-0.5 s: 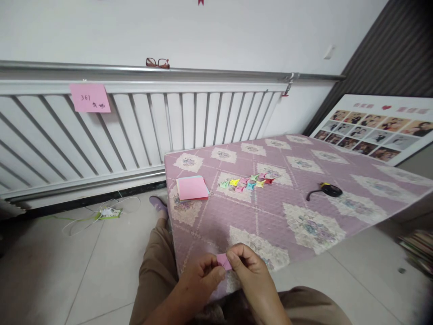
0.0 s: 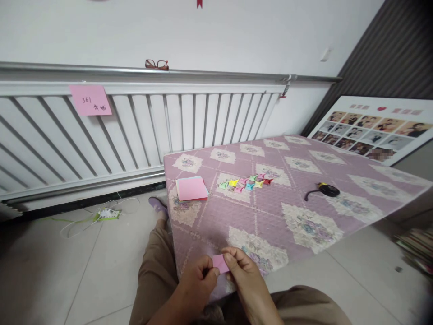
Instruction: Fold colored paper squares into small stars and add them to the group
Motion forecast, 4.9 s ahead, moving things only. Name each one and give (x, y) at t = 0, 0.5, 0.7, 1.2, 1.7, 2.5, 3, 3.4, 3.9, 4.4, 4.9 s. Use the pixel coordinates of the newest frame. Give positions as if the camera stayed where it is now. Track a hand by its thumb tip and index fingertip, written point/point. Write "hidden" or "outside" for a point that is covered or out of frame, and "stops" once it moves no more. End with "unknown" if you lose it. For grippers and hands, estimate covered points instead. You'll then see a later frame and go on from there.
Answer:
pink origami paper star: (221, 264) (223, 255) stops
left hand: (218, 271)/(212, 280) (220, 261)/(221, 269) (222, 259)/(224, 268) (221, 251)/(224, 255) (218, 250)/(221, 252) (220, 249)/(220, 252) (220, 250)/(219, 252) (220, 253)/(217, 257) (217, 257)/(216, 260) (218, 260)/(220, 259) (217, 266)/(223, 258)
right hand: (224, 251)/(223, 259) (225, 248)/(225, 252) (227, 247)/(227, 252) (230, 254)/(225, 252) (230, 253)/(226, 253) (226, 252)/(225, 253) (229, 253)/(228, 256) (227, 252)/(228, 261) (229, 256)/(225, 259) (231, 262)/(223, 257) (236, 269)/(225, 256)

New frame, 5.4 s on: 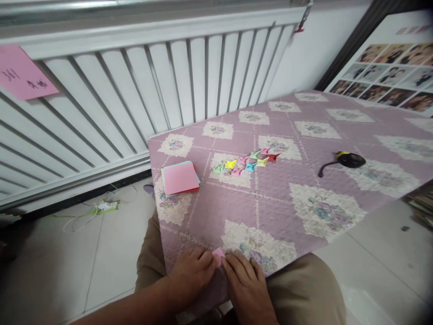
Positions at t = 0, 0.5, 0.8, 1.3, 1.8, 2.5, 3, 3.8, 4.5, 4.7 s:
left hand: (211, 271)/(218, 259) (213, 287)/(214, 260) (211, 277)/(215, 260) (211, 254)/(211, 252) (210, 258)/(212, 259) (212, 263)/(211, 267) (211, 266)/(212, 269) (208, 262)/(208, 268) (209, 257)/(206, 267) (210, 255)/(207, 265)
right hand: (231, 273)/(219, 260) (218, 286)/(215, 264) (221, 278)/(216, 262) (222, 255)/(223, 251) (222, 260)/(220, 259) (219, 266)/(216, 265) (217, 269)/(211, 262) (220, 266)/(217, 268) (218, 256)/(223, 266) (218, 253)/(223, 264)

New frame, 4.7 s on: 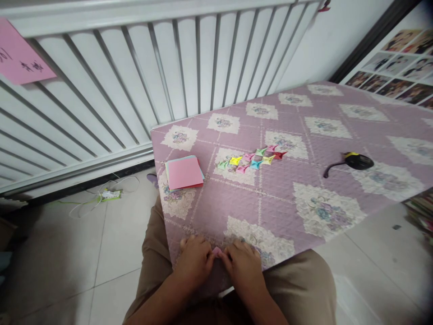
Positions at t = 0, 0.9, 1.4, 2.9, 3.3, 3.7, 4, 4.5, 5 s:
pink origami paper star: (217, 253) (217, 251) (217, 252) (217, 252) (216, 258) (218, 255) (218, 256) (224, 256) (227, 247)
left hand: (214, 250)/(211, 259) (214, 247)/(209, 250) (218, 253)/(210, 249) (216, 251)/(209, 250) (213, 259)/(208, 253) (211, 254)/(212, 255) (212, 254)/(213, 255) (215, 249)/(214, 257) (213, 243)/(211, 246)
right hand: (221, 248)/(226, 258) (220, 248)/(226, 258) (223, 250)/(226, 256) (218, 278)/(215, 256) (228, 269)/(224, 254) (227, 258)/(225, 257) (224, 254)/(221, 256) (230, 254)/(230, 265) (239, 250)/(238, 255)

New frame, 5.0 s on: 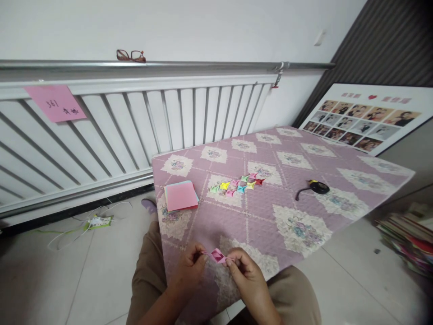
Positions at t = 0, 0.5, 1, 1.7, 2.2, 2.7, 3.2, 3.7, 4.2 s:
pink origami paper star: (218, 256) (215, 265) (211, 268) (211, 268) (215, 265) (218, 244) (231, 222) (235, 219) (234, 218)
left hand: (206, 255)/(205, 258) (201, 267)/(206, 269) (201, 269)/(206, 269) (203, 267)/(208, 271) (203, 266)/(208, 269) (207, 246)/(210, 249) (222, 224)/(224, 227) (221, 227)/(225, 223) (216, 231)/(222, 231)
right hand: (227, 257)/(227, 264) (227, 266)/(223, 269) (217, 267)/(213, 269) (216, 268)/(211, 266) (236, 261)/(233, 260) (243, 240)/(240, 242) (249, 236)/(245, 231) (249, 236)/(245, 235) (239, 224)/(234, 220)

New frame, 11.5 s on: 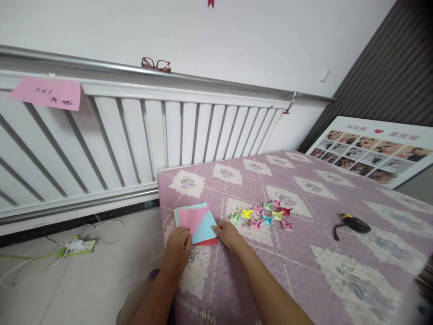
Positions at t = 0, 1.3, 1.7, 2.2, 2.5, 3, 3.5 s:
light blue paper square: hidden (243, 304) outside outside outside outside outside
left hand: (189, 234)/(192, 234) (194, 247)/(195, 238) outside outside outside outside outside

